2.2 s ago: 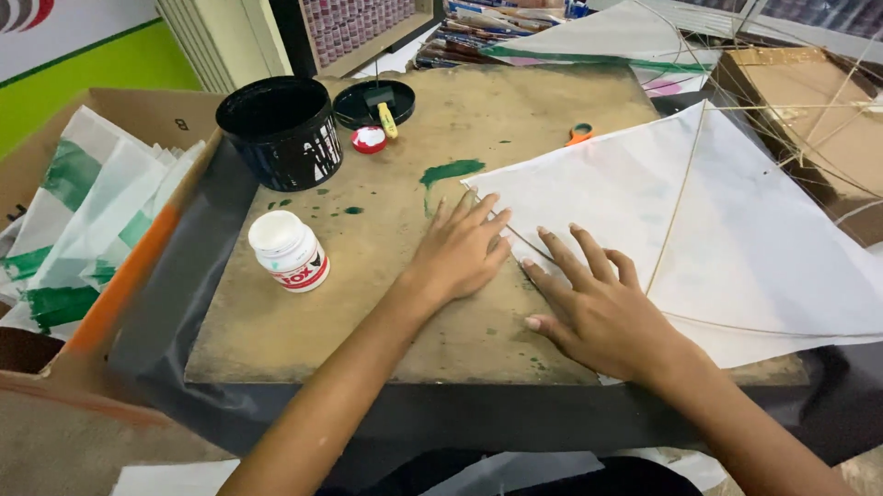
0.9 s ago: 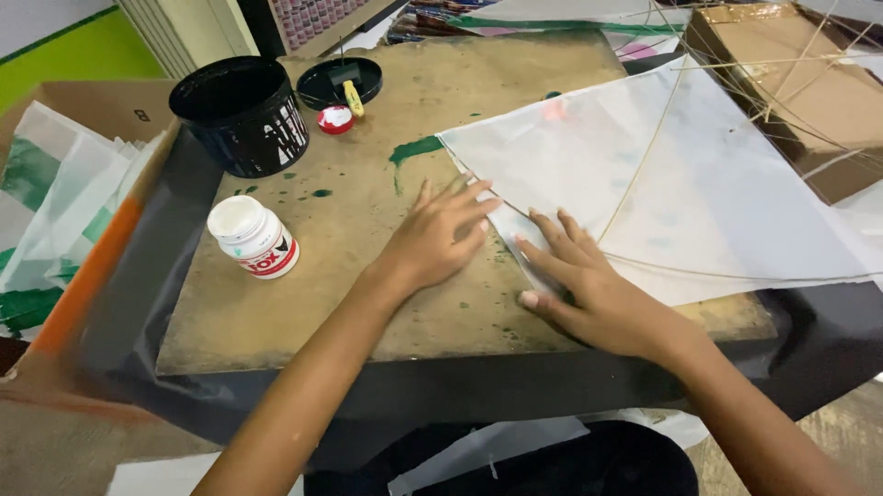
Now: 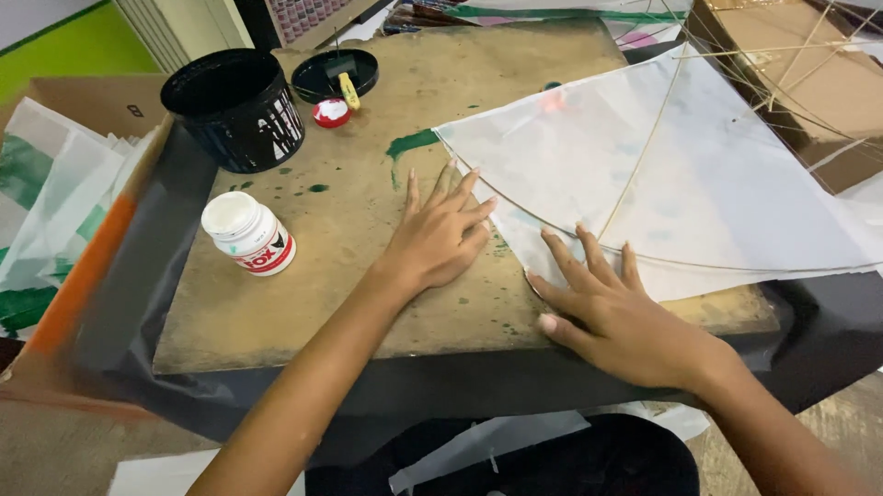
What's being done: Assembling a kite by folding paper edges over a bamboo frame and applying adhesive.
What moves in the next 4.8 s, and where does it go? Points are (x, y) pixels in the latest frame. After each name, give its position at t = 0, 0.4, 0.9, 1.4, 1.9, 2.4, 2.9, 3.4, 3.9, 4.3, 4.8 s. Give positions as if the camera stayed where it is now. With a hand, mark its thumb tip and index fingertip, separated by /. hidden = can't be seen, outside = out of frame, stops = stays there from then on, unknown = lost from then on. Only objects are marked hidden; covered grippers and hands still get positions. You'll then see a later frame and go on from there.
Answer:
white paper kite with bamboo frame: (639, 172) (633, 169) (629, 167) (636, 173) (636, 175) (622, 167) (575, 132) (575, 130) (572, 134) (574, 130) (581, 123)
left hand: (488, 226)/(497, 203) (495, 218)/(497, 196) (504, 248)/(518, 226) (501, 244)/(515, 230) (506, 243)/(517, 226) (486, 205)/(492, 194) (479, 208)/(479, 185) (483, 211)/(482, 168) (476, 232)/(488, 222) (485, 225)/(489, 215) (517, 255)/(524, 210)
right hand: (542, 321)/(525, 274) (531, 328)/(526, 247) (519, 331)/(523, 246) (520, 371)/(528, 271) (525, 380)/(552, 278) (510, 293)/(510, 224) (505, 261)/(497, 213) (512, 280)/(506, 203) (510, 306)/(502, 243) (539, 280)/(532, 213) (557, 225)/(549, 168)

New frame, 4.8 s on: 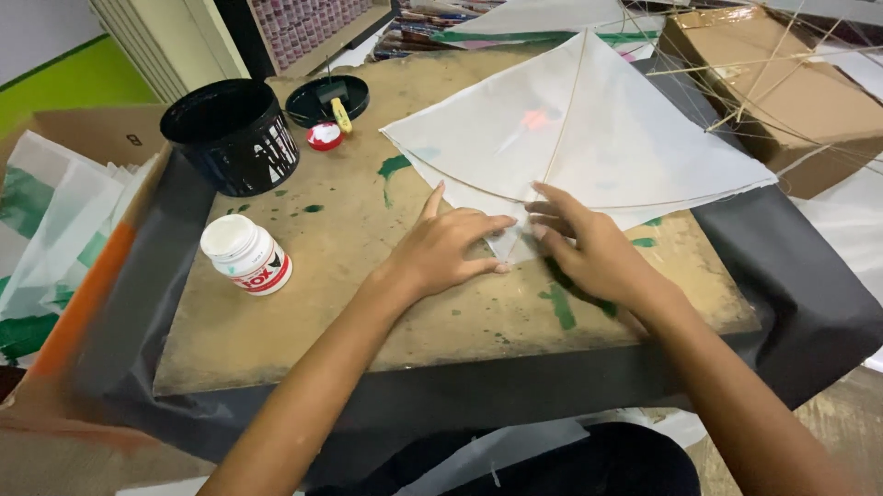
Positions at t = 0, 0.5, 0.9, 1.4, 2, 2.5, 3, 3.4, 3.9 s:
left hand: (506, 265)/(511, 221) (503, 245)/(509, 221) (505, 255)/(517, 251) (515, 251)/(536, 244) (513, 250)/(537, 241) (521, 249)/(541, 243) (525, 256)/(544, 234) (514, 246)/(529, 217) (507, 242)/(510, 230)
right hand: (542, 235)/(532, 181) (554, 225)/(556, 169) (563, 217)/(570, 162) (569, 205)/(578, 155) (570, 202)/(581, 154) (568, 225)/(571, 168) (542, 268)/(537, 191) (546, 266)/(539, 194) (550, 271)/(543, 198)

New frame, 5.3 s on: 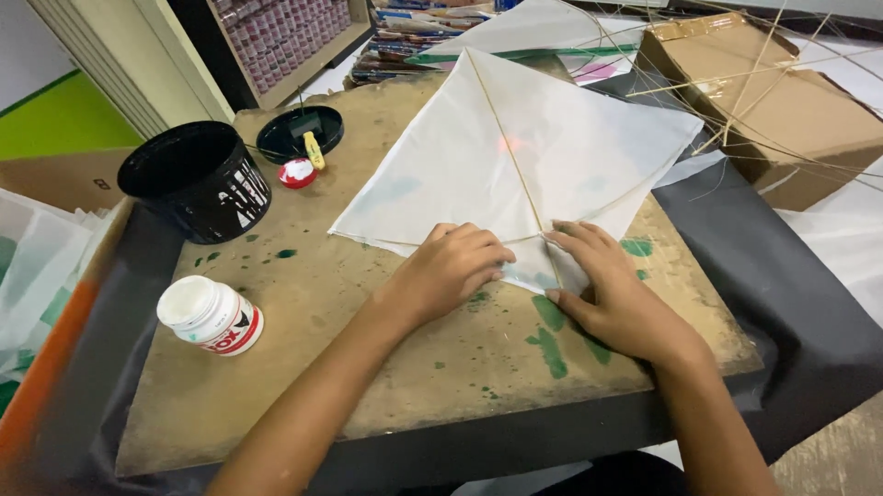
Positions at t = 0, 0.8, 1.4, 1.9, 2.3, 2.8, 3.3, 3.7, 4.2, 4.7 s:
left hand: (500, 274)/(507, 265) (474, 272)/(486, 252) (469, 264)/(482, 236) (464, 262)/(468, 230) (466, 291)/(475, 256) (451, 274)/(468, 242) (444, 272)/(453, 214) (445, 263)/(449, 215) (474, 290)/(474, 241) (467, 282)/(473, 237)
right hand: (554, 297)/(542, 235) (576, 296)/(557, 228) (549, 289)/(553, 227) (557, 280)/(562, 216) (499, 285)/(498, 221) (496, 268)/(491, 219) (511, 277)/(497, 214) (518, 267)/(507, 211) (494, 289)/(493, 220) (530, 271)/(521, 205)

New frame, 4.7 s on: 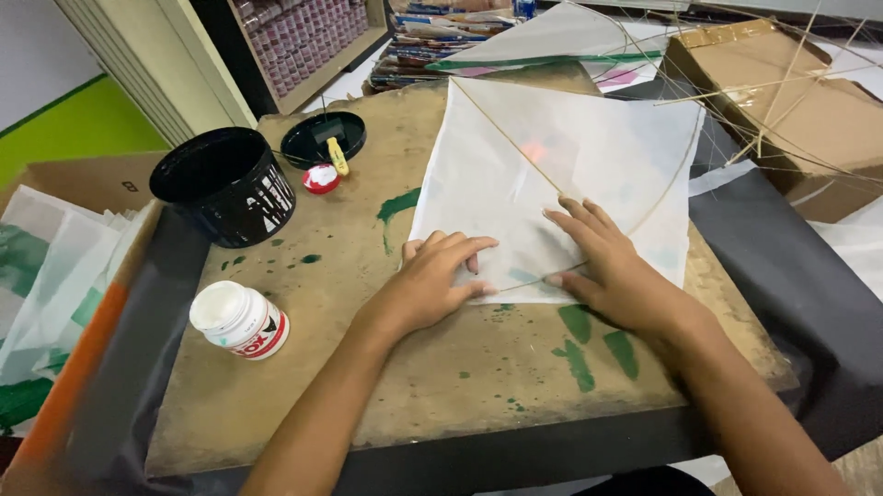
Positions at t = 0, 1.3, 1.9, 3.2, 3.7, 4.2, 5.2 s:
left hand: (489, 289)/(495, 244) (443, 292)/(468, 275) (436, 306)/(449, 278) (434, 298)/(444, 275) (434, 295)/(439, 262) (422, 281)/(424, 253) (418, 279)/(420, 250)
right hand: (554, 279)/(544, 212) (522, 299)/(505, 250) (552, 284)/(527, 241) (472, 300)/(461, 255) (487, 291)/(473, 242) (482, 280)/(477, 237) (479, 286)/(470, 246)

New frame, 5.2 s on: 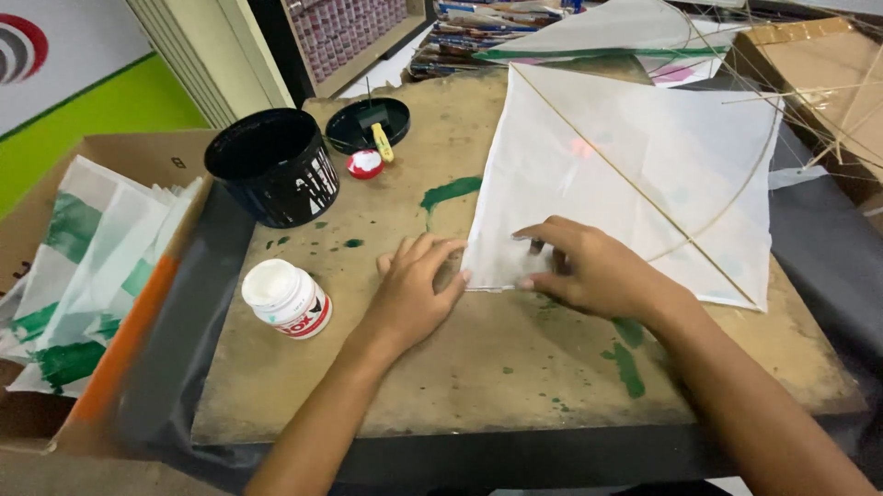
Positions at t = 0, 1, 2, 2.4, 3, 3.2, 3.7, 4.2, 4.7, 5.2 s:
left hand: (464, 272)/(466, 243) (481, 280)/(483, 271) (479, 296)/(476, 292) (477, 293)/(473, 235) (460, 273)/(435, 197) (473, 284)/(444, 204) (469, 281)/(447, 203) (483, 286)/(449, 206) (479, 276)/(432, 201) (481, 287)/(436, 202)
right hand: (527, 283)/(519, 242) (527, 276)/(513, 235) (503, 290)/(489, 240) (500, 291)/(490, 241) (498, 284)/(494, 230) (491, 279)/(494, 226) (485, 284)/(493, 224) (503, 249)/(504, 218) (500, 266)/(497, 228) (497, 286)/(497, 229)

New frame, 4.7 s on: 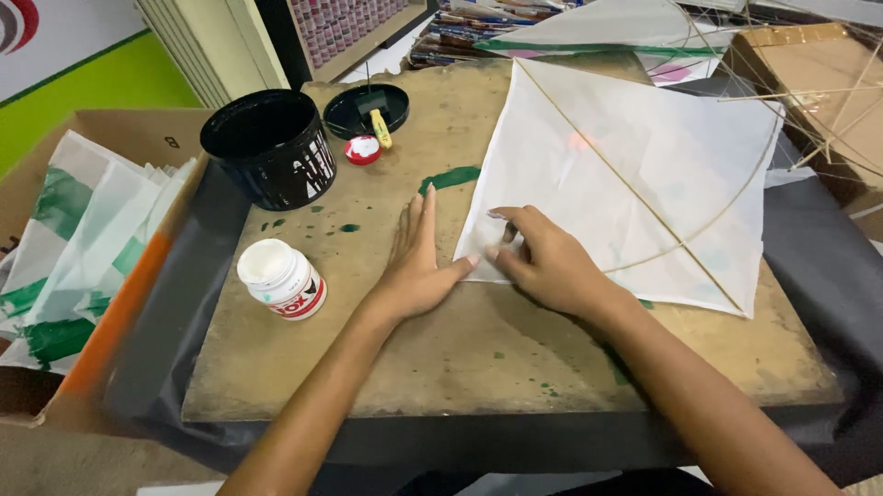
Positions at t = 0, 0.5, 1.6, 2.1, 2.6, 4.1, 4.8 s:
white paper kite with bamboo frame: (617, 176) (615, 174) (616, 178) (630, 176) (637, 180) (624, 180) (593, 191)
left hand: (474, 262)/(429, 187) (475, 273)/(433, 188) (458, 250)/(438, 183) (548, 294)/(550, 240) (566, 262)/(552, 201) (535, 288)/(530, 209) (571, 310)/(563, 243)
right hand: (495, 253)/(493, 216) (491, 272)/(493, 217) (526, 217)/(522, 173) (610, 295)/(612, 238) (599, 290)/(599, 229) (657, 239)/(656, 207) (750, 228)/(718, 206)

